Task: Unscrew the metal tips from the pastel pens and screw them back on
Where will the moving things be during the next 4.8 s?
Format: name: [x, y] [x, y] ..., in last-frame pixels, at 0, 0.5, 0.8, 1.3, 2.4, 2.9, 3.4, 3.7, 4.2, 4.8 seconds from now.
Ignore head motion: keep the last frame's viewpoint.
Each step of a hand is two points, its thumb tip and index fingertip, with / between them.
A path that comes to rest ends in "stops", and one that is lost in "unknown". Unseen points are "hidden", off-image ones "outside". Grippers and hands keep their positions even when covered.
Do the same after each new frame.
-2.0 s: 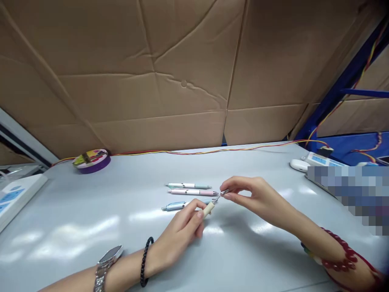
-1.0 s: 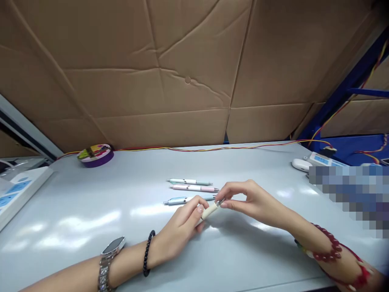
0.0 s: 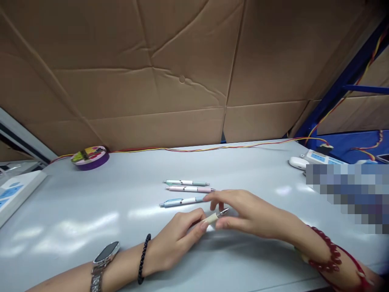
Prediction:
cream pastel pen: [207, 220] [207, 217] [207, 217] [205, 217] [208, 223] outside [204, 278] [209, 280] [211, 282] [213, 285]
silver metal pen tip: [223, 213] [219, 211] [217, 210] [216, 209] hidden [235, 291] [231, 275] [230, 272] [230, 275] [238, 281]
left hand: [209, 219]/[200, 238] [206, 216]/[200, 238] [207, 216]/[201, 236] [205, 212]/[200, 238] [208, 219]/[201, 242] outside [204, 283]/[208, 264] outside/[215, 288] unknown
right hand: [216, 225]/[208, 209] [215, 219]/[213, 214] [211, 217]/[223, 219] [215, 213]/[217, 215] [209, 216]/[217, 229] outside [236, 276]/[227, 280] [235, 274]/[226, 273] [235, 276]/[225, 276] [239, 291]/[233, 290]

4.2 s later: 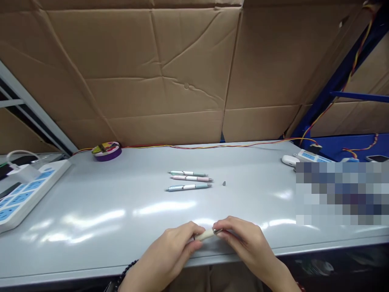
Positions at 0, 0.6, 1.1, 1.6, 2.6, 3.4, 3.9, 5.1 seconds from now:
silver metal pen tip: [217, 231] [222, 235] [221, 232] [221, 236] [220, 228] [222, 231] [221, 233] [222, 238]
right hand: [221, 233]/[213, 231] [221, 236]/[219, 244] [219, 236]/[214, 234] [217, 239]/[214, 233] [220, 230]/[216, 229] [220, 230]/[221, 240] [222, 226]/[231, 245] [221, 233]/[235, 251]

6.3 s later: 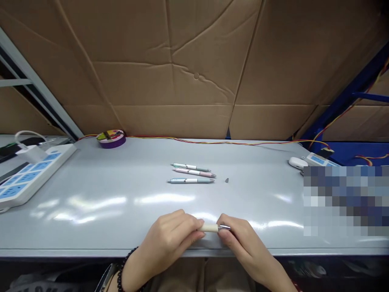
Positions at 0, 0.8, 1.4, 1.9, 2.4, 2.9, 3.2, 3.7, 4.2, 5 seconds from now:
cream pastel pen: [205, 228] [204, 226] [206, 233] [202, 225] [203, 227] [206, 232] [208, 235] [209, 239] [202, 236] [196, 248]
silver metal pen tip: [224, 228] [221, 227] [221, 234] [220, 225] [221, 228] [223, 234] [221, 237] [226, 238] [233, 240] hidden
left hand: [201, 232]/[203, 231] [201, 232]/[201, 230] [203, 237]/[202, 235] [201, 230]/[201, 227] [201, 231]/[203, 227] [200, 232]/[202, 234] [202, 233]/[202, 239] [210, 243]/[206, 239] [203, 238]/[200, 234] [189, 269]/[195, 257]
right hand: [219, 228]/[225, 244] [222, 230]/[216, 227] [218, 232]/[230, 252] [220, 225]/[217, 229] [219, 230]/[216, 229] [215, 240]/[216, 238] [213, 240]/[223, 248] [222, 242]/[234, 256] [237, 240]/[237, 252] [223, 231]/[244, 264]

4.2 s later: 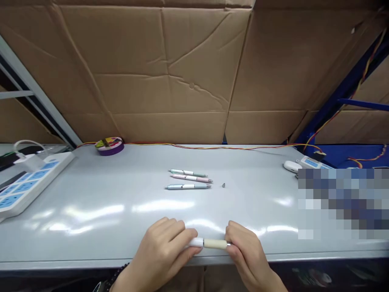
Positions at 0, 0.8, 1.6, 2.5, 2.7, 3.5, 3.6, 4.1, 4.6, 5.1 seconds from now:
cream pastel pen: [199, 243] [194, 256] [143, 228] [152, 229] [185, 211] [193, 202] [193, 202] [179, 209] [188, 199] [192, 198]
green pastel pen: [188, 173] [188, 173] [188, 173] [188, 173] [188, 173] [189, 175] [189, 175] [175, 155] [151, 218] [163, 236]
silver metal pen tip: [229, 245] hidden [167, 252] [175, 250] [214, 223] [213, 192] [213, 192] [212, 199] [209, 209] [213, 206]
silver metal pen tip: [223, 185] [223, 185] [223, 185] [223, 185] [223, 185] [225, 186] hidden hidden hidden [227, 223]
left hand: [200, 244]/[197, 240] [185, 276]/[190, 263] [114, 196]/[121, 224] [108, 213]/[128, 241] [164, 221]/[168, 203] [186, 172]/[187, 167] [186, 172]/[187, 167] [173, 156]/[174, 155] [144, 228]/[146, 227] [151, 237]/[155, 235]
right hand: [232, 245]/[233, 257] [219, 236]/[240, 270] [221, 231]/[212, 254] [175, 253]/[167, 240] [207, 219]/[202, 220] [222, 185]/[222, 181] [223, 185]/[223, 183] [182, 217]/[184, 222] [210, 207]/[207, 204] [227, 225]/[223, 221]

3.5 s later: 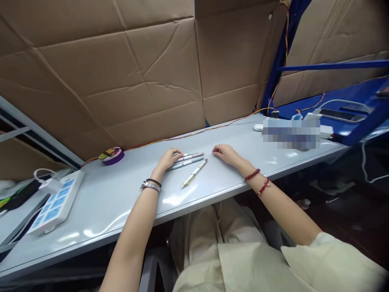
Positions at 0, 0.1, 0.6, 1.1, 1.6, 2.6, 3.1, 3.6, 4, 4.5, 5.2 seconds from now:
cream pastel pen: [194, 173] [194, 173] [184, 175] [189, 165] stops
green pastel pen: [185, 155] [185, 155] [170, 139] [167, 179] [178, 186] [190, 187] [191, 186] [193, 187] stops
silver metal pen tip: [213, 153] hidden hidden hidden [215, 168] [214, 176] [213, 176] [211, 179] [211, 179] [212, 180] [213, 183]
left hand: [183, 153]/[182, 150] [182, 153]/[182, 150] [169, 140]/[169, 140] [166, 183]/[166, 186] [172, 188]/[173, 186] [185, 190]/[188, 188] stops
right hand: [211, 153]/[210, 151] [211, 152]/[211, 152] [187, 172]/[190, 178] [202, 161]/[200, 161] [215, 168]/[213, 168] [215, 176]/[213, 177] [213, 177]/[210, 178] [211, 178]/[209, 182] [211, 182]/[207, 177] [209, 180]/[214, 185] [210, 184]/[216, 190]

